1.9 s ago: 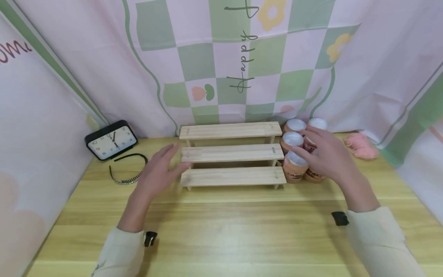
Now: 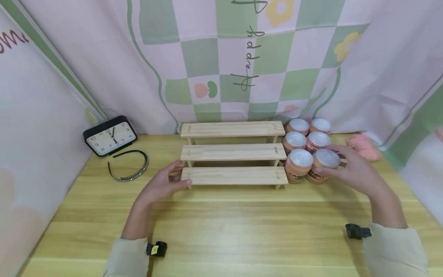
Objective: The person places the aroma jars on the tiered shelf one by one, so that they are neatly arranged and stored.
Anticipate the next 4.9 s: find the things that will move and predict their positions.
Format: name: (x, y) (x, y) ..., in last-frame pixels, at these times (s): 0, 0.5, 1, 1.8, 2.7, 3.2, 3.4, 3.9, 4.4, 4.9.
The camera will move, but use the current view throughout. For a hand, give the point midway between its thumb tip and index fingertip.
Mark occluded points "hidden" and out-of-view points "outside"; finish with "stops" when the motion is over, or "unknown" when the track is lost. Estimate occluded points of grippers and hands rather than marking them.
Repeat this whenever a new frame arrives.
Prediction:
orange aroma jar with white lid: (323, 165) (322, 165) (324, 165) (333, 145) (291, 140) (275, 135) (268, 135) (253, 131) (234, 129) (220, 127)
right hand: (328, 160) (332, 158) (335, 156) (345, 137) (302, 133) (284, 128) (278, 128) (261, 124) (241, 121) (227, 118)

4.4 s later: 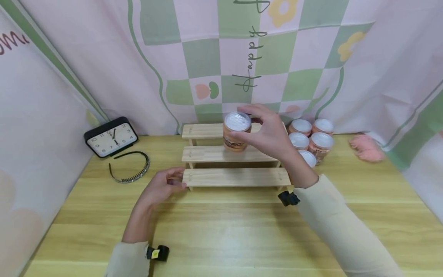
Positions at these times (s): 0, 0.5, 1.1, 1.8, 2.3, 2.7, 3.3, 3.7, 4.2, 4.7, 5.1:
orange aroma jar with white lid: (237, 131) (223, 128) (213, 123) (203, 117) stops
right hand: (243, 122) (229, 119) (218, 112) (207, 106) (205, 104) (204, 104) (212, 103) (224, 108) (254, 118) (279, 132) (300, 141)

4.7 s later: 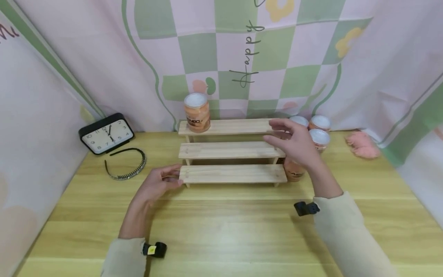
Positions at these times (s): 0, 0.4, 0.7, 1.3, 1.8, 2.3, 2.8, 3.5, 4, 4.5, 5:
orange aroma jar with white lid: (293, 169) (293, 169) (293, 169) (296, 163) (296, 163) (297, 162) (302, 151) (299, 136) (291, 124) (281, 116) (273, 115)
right hand: (276, 129) (297, 138) (306, 141) (307, 152) (307, 155) (308, 153) (313, 142) (313, 125) (304, 113) (292, 105) (283, 102)

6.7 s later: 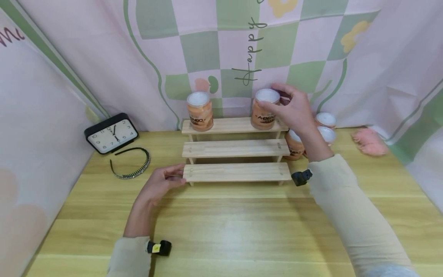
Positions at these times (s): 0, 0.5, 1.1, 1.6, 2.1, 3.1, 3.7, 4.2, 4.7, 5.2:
orange aroma jar with white lid and red label: (326, 137) (326, 137) (326, 137) (326, 137) (326, 137) (318, 145) (318, 144) (320, 142) (325, 133) (326, 127)
right hand: (275, 93) (285, 96) (306, 110) (320, 119) (332, 122) (330, 131) (330, 132) (334, 129) (340, 123) (342, 116)

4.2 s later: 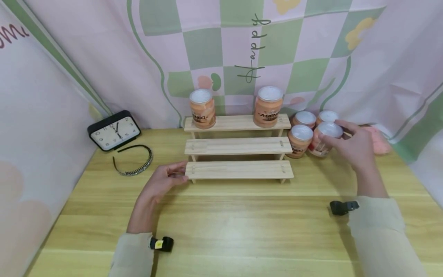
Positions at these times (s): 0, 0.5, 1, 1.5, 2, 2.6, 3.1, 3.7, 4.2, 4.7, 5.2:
orange aroma jar with white lid and red label: (325, 139) (329, 130) (333, 124) (309, 126) (292, 128) (264, 134) (243, 133) (223, 135) (211, 136) (204, 136) (204, 135)
right hand: (337, 127) (343, 121) (345, 114) (325, 114) (304, 117) (273, 124) (252, 124) (230, 127) (216, 128) (209, 128) (208, 127)

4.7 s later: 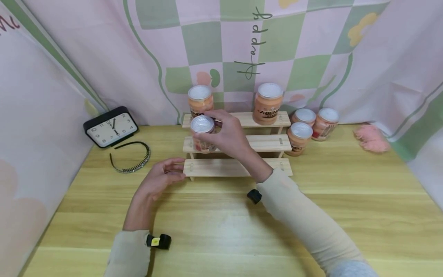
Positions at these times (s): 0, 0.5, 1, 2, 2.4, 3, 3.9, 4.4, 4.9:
right hand: (208, 125) (207, 124) (208, 125) (244, 125) (266, 118) (302, 107) (330, 102) (337, 105) (337, 112)

